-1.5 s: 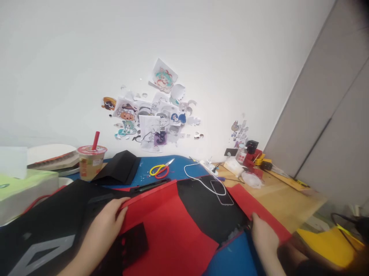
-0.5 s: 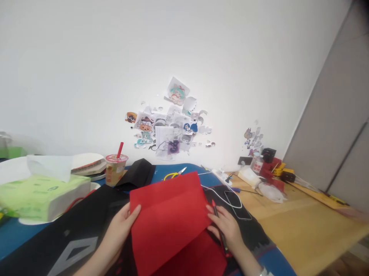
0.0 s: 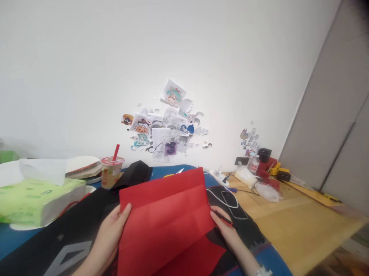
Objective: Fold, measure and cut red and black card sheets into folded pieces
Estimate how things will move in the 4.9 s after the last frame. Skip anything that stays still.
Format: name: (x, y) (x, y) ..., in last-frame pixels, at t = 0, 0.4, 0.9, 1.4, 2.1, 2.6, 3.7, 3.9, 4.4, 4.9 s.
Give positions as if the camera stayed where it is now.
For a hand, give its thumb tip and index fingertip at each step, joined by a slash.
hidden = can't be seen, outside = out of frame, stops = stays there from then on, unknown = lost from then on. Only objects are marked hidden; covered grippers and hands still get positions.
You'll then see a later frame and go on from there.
creased rectangular red card sheet: (164, 221) (169, 205) (164, 195) (154, 186) (152, 187) (150, 187) (175, 207) (178, 204) (178, 202) (176, 201)
red card sheet with angled cut edge: (196, 258) (196, 258) (196, 258) (196, 258) (188, 227) (191, 226) (221, 249) stops
red and black pen: (222, 218) (230, 188) (200, 152) (197, 197) (203, 199) (212, 195) (202, 151) (209, 142) (210, 139) (210, 137)
left hand: (134, 204)/(136, 200) (138, 204)/(137, 202) (133, 204)/(134, 204) (122, 201)/(124, 201) (120, 202)/(123, 202) (119, 201)/(121, 201) (138, 210)/(144, 209) (137, 212)/(143, 210) unknown
right hand: (213, 212)/(210, 209) (218, 180)/(213, 179) (189, 148)/(189, 147) (189, 197)/(187, 189) (197, 197)/(197, 190) (205, 191)/(205, 190) (189, 151)/(191, 155) (193, 148)/(195, 153) (194, 147)/(194, 149) (193, 146)/(192, 148)

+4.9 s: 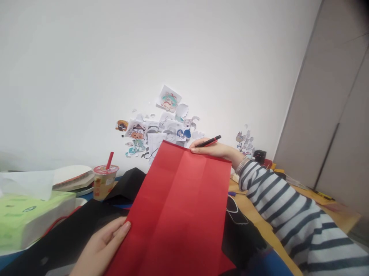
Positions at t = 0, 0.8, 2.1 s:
creased rectangular red card sheet: (176, 211) (153, 196) (129, 214)
red card sheet with angled cut edge: (227, 264) (227, 264) (189, 235)
red and black pen: (208, 142) (202, 234) (208, 251)
left hand: (133, 224)/(137, 221) (113, 213)/(118, 209) (91, 227)/(92, 226)
right hand: (191, 151)/(191, 153) (191, 229)/(185, 217) (207, 273)/(197, 260)

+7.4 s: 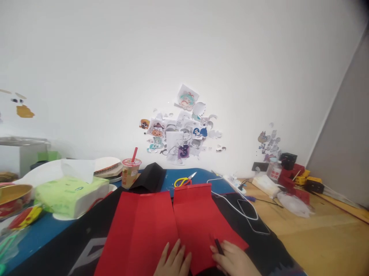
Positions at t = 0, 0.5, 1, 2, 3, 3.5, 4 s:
red card sheet with angled cut edge: (202, 225) (208, 242) (216, 265) (217, 256) (208, 246) stops
red and black pen: (219, 247) (215, 242) (211, 238) (213, 210) hidden hidden (166, 149)

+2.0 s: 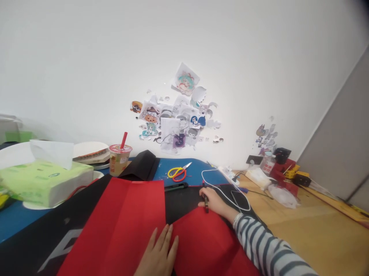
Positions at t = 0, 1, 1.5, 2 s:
red card sheet with angled cut edge: (208, 245) (200, 241) stops
red and black pen: (206, 201) hidden hidden (151, 124)

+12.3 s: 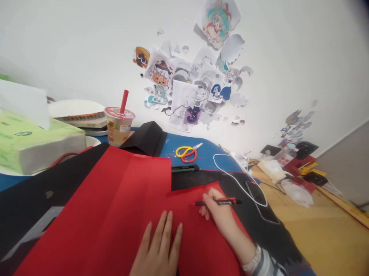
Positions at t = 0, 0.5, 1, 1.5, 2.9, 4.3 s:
red and black pen: (218, 202) (217, 204) (221, 207) (221, 208) (229, 224) (233, 233)
right hand: (202, 193)/(209, 205) (204, 195)/(211, 209) (204, 197)/(211, 210) (205, 199)/(212, 213) (212, 213)/(217, 229) (217, 220)/(222, 237)

